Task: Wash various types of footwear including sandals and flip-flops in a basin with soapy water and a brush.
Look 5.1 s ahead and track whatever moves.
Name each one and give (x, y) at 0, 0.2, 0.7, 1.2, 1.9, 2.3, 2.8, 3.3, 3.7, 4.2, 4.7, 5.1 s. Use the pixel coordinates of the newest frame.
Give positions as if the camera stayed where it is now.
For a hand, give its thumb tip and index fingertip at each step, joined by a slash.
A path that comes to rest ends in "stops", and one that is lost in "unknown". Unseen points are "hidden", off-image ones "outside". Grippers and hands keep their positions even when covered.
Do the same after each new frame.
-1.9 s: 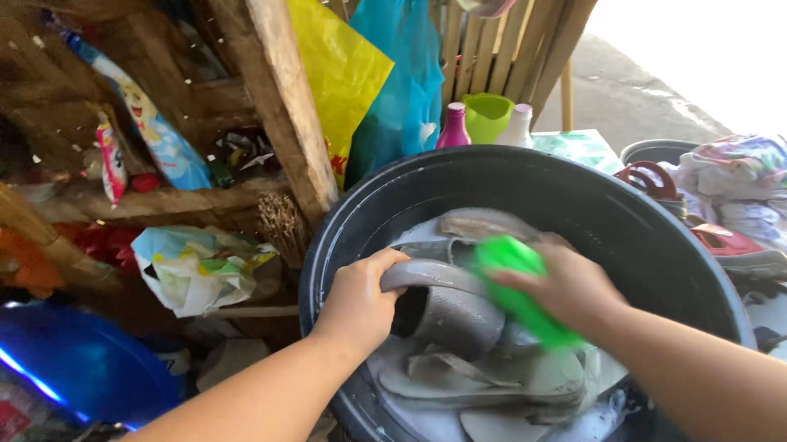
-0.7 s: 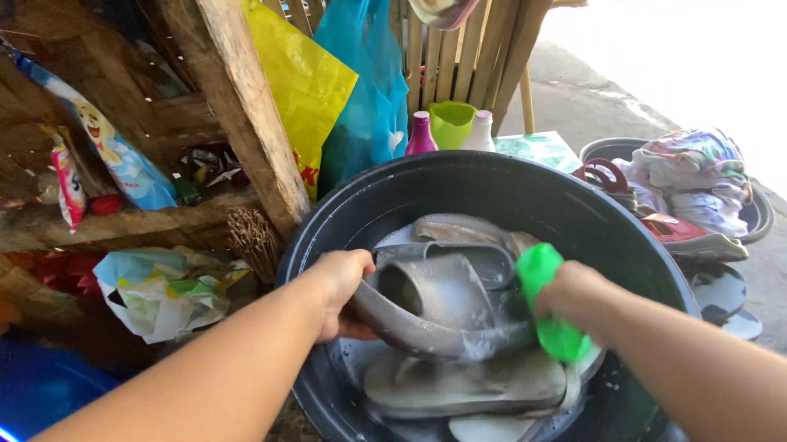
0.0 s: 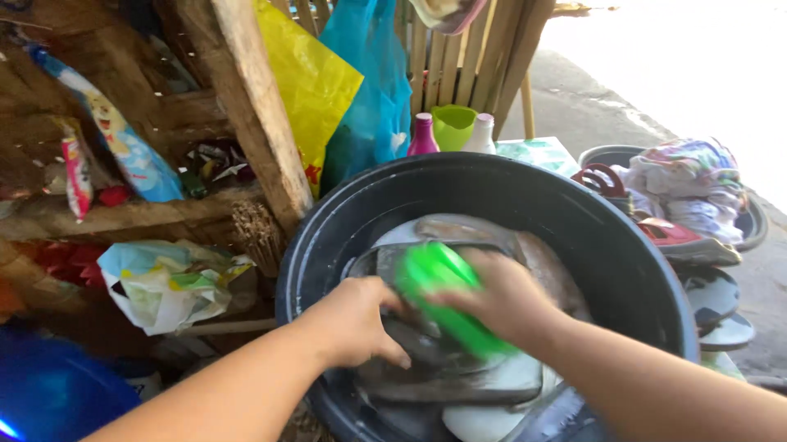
green scrub brush: (453, 298) (512, 299) (571, 263) (566, 319) (533, 245) (532, 301) (532, 291) (527, 274) (452, 263) (456, 268) (456, 278) (437, 274)
dark gray slide sandal: (430, 338) (452, 334) (471, 316) (450, 301) (428, 285) (419, 289) (423, 285) (426, 280) (407, 278) (410, 280) (406, 287) (393, 284)
left hand: (408, 366)/(409, 304) (394, 376)/(395, 350) (414, 341)/(417, 309) (412, 285)/(407, 259) (374, 302)/(392, 263) (369, 300)/(382, 267) (373, 297)/(384, 265) (381, 284)/(386, 260) (355, 240)/(393, 249) (374, 236)/(409, 253) (368, 248)/(406, 264) (362, 244)/(393, 259)
right hand: (430, 303)/(452, 279) (478, 297)/(514, 291) (541, 243)/(568, 252) (539, 309)/(547, 292) (496, 249)/(502, 180) (500, 276)/(498, 252) (513, 272)/(512, 251) (504, 264)/(502, 243) (432, 265)/(429, 237) (438, 268)/(430, 240) (439, 279)/(424, 249) (416, 280)/(405, 248)

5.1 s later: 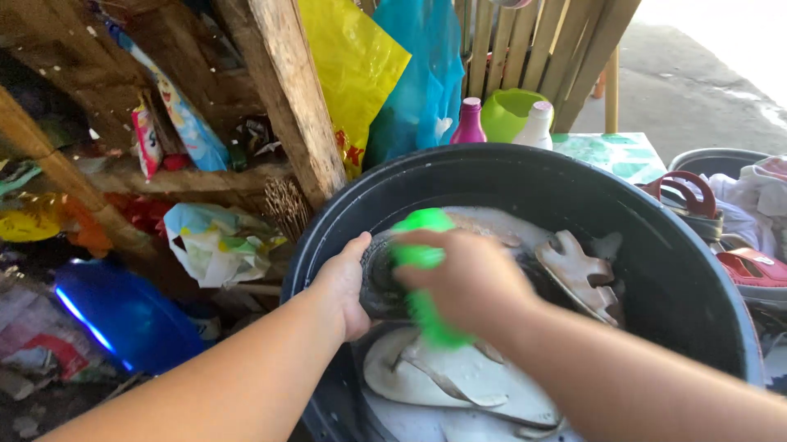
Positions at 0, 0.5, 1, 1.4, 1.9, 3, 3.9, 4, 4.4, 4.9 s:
green scrub brush: (430, 276) (453, 266) (540, 253) (564, 253) (539, 326) (492, 288) (557, 327) (574, 333) (571, 365) (522, 238)
dark gray slide sandal: (393, 277) (410, 267) (449, 250) (570, 155) (386, 222) (429, 285) (448, 298) (452, 287) (441, 279) (441, 235)
left hand: (366, 233)/(399, 251) (371, 224)/(403, 244) (403, 188)/(434, 203) (450, 176)/(432, 197) (339, 204)/(343, 189) (398, 274)/(399, 254) (385, 282)/(390, 238) (399, 252)/(412, 224) (491, 308)/(476, 316) (497, 204)/(538, 209)
right hand: (405, 279)/(403, 243) (423, 261)/(429, 232) (476, 289)/(508, 247) (564, 147)/(568, 174) (515, 315)/(521, 265) (459, 269)/(461, 239) (533, 293)/(540, 269) (550, 300)/(557, 275) (546, 338)/(563, 302) (487, 217)/(499, 183)

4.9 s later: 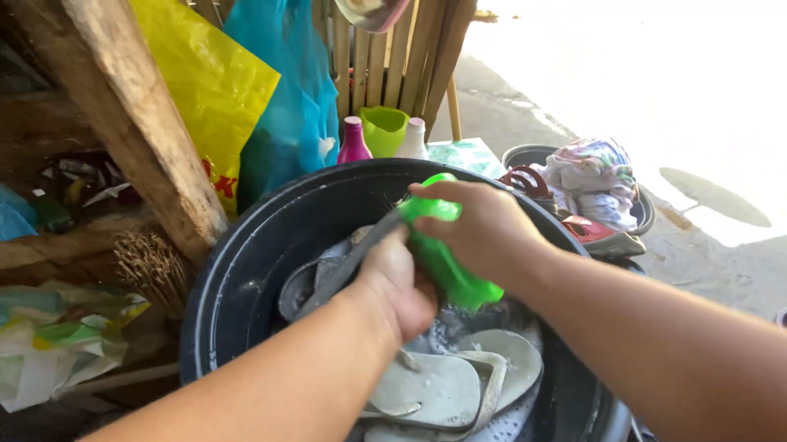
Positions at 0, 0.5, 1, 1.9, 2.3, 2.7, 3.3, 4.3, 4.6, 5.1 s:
green scrub brush: (448, 246) (445, 242) (496, 233) (476, 240) (444, 240) (426, 247) (418, 283) (420, 294) (429, 256) (434, 240)
dark gray slide sandal: (363, 258) (380, 246) (412, 259) (402, 265) (385, 263) (368, 260) (357, 258) (301, 281) (319, 275) (316, 266)
left hand: (413, 218)/(448, 216) (385, 235)/(431, 237) (384, 233)/(428, 232) (410, 219)/(439, 221) (383, 216)/(411, 214) (370, 224)/(403, 228) (370, 244)/(414, 252) (400, 265)/(413, 245) (435, 292)/(444, 245) (416, 280)/(410, 251)
right hand: (414, 232)/(414, 197) (409, 231)/(408, 196) (456, 225)/(457, 193) (455, 223)/(463, 186) (429, 223)/(432, 186) (397, 236)/(402, 205) (387, 270)/(386, 230) (393, 262)/(402, 220) (405, 223)/(415, 187) (387, 227)/(393, 185)

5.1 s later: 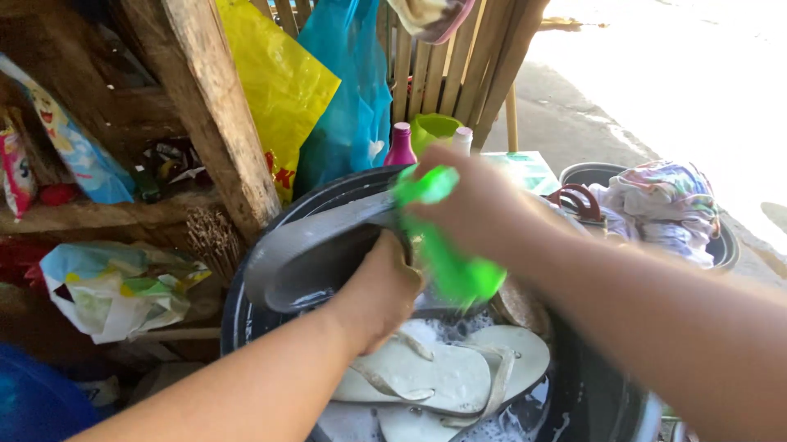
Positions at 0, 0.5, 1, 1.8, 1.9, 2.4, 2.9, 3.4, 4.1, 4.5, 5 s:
green scrub brush: (448, 239) (471, 215) (480, 207) (441, 150) (470, 205) (457, 255) (457, 265) (443, 272) (462, 289) (422, 289) (420, 325)
dark gray slide sandal: (338, 249) (362, 242) (410, 233) (427, 235) (423, 246) (393, 257) (396, 277) (384, 288) (389, 293) (371, 290) (353, 321)
left hand: (428, 276)/(427, 249) (438, 283)/(453, 238) (401, 213)/(417, 203) (391, 237)/(428, 134) (377, 251)/(403, 206) (359, 239)/(386, 229) (350, 252)/(377, 240) (340, 263)/(370, 248) (340, 277)/(374, 257) (328, 283)/(371, 252) (327, 283)/(346, 299)
right hand: (404, 221)/(415, 183) (438, 187)/(452, 160) (455, 189)/(468, 161) (427, 232)/(430, 174) (423, 226)/(417, 177) (426, 234)/(425, 197) (432, 246)/(430, 214) (407, 249)/(407, 218) (440, 270)/(430, 240) (389, 262)/(384, 228) (374, 311)/(373, 280)

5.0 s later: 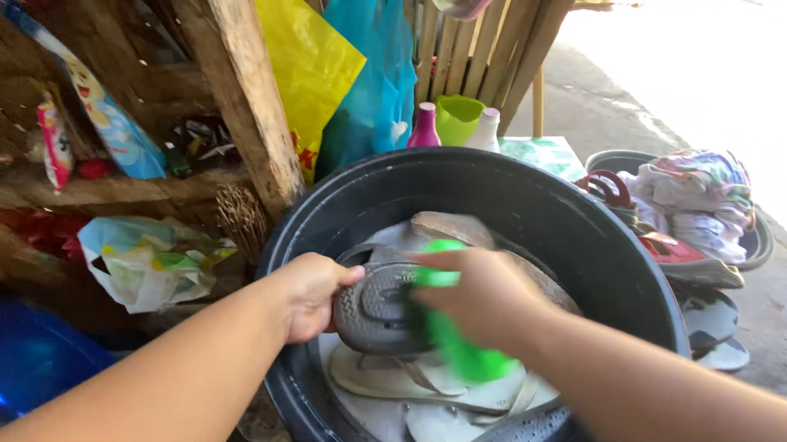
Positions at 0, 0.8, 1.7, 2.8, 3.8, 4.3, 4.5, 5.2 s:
green scrub brush: (459, 313) (586, 157) (518, 309) (503, 229) (446, 161) (425, 185) (519, 220) (523, 157)
dark gray slide sandal: (387, 307) (511, 195) (401, 277) (405, 264) (412, 280) (411, 282) (413, 268) (433, 289)
left hand: (362, 268)/(381, 285) (453, 58)/(479, 90) (391, 266)/(371, 251) (402, 240)/(375, 219) (413, 246)/(396, 230) (420, 239)/(424, 214) (406, 246)/(400, 229) (444, 223)/(444, 207)
right hand: (413, 298)/(409, 266) (527, 145)/(548, 150) (507, 337)/(476, 298) (481, 224)/(515, 227) (443, 167)/(475, 159) (427, 193)/(445, 179) (497, 220)/(529, 211) (506, 135)/(509, 147)

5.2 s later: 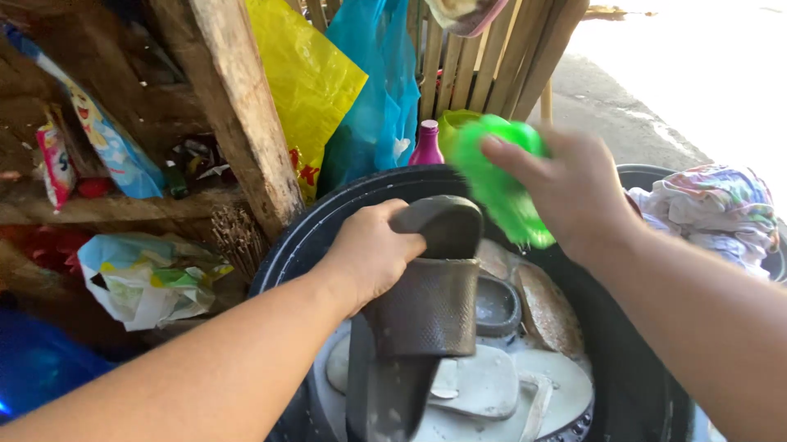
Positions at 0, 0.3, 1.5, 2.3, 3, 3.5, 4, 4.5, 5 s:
green scrub brush: (504, 178) (520, 214) (488, 314) (522, 346) (512, 259) (439, 259) (451, 239) (530, 287) (508, 280)
dark gray slide sandal: (416, 313) (404, 311) (396, 302) (375, 227) (409, 226) (429, 216) (423, 233) (422, 284) (396, 322)
left hand: (426, 246)/(428, 229) (423, 243)/(416, 227) (366, 282)/(365, 248) (319, 190)/(316, 187) (400, 235)/(431, 234) (400, 199)/(451, 221) (403, 208)/(441, 226) (380, 265)/(423, 274) (413, 273)/(413, 265)
right hand: (484, 157)/(492, 168) (501, 190)/(508, 189) (458, 279)/(475, 284) (499, 349)/(514, 347) (490, 252)/(540, 216) (417, 275)/(431, 192) (448, 270)/(449, 193) (532, 208)/(523, 219) (482, 252)/(498, 233)

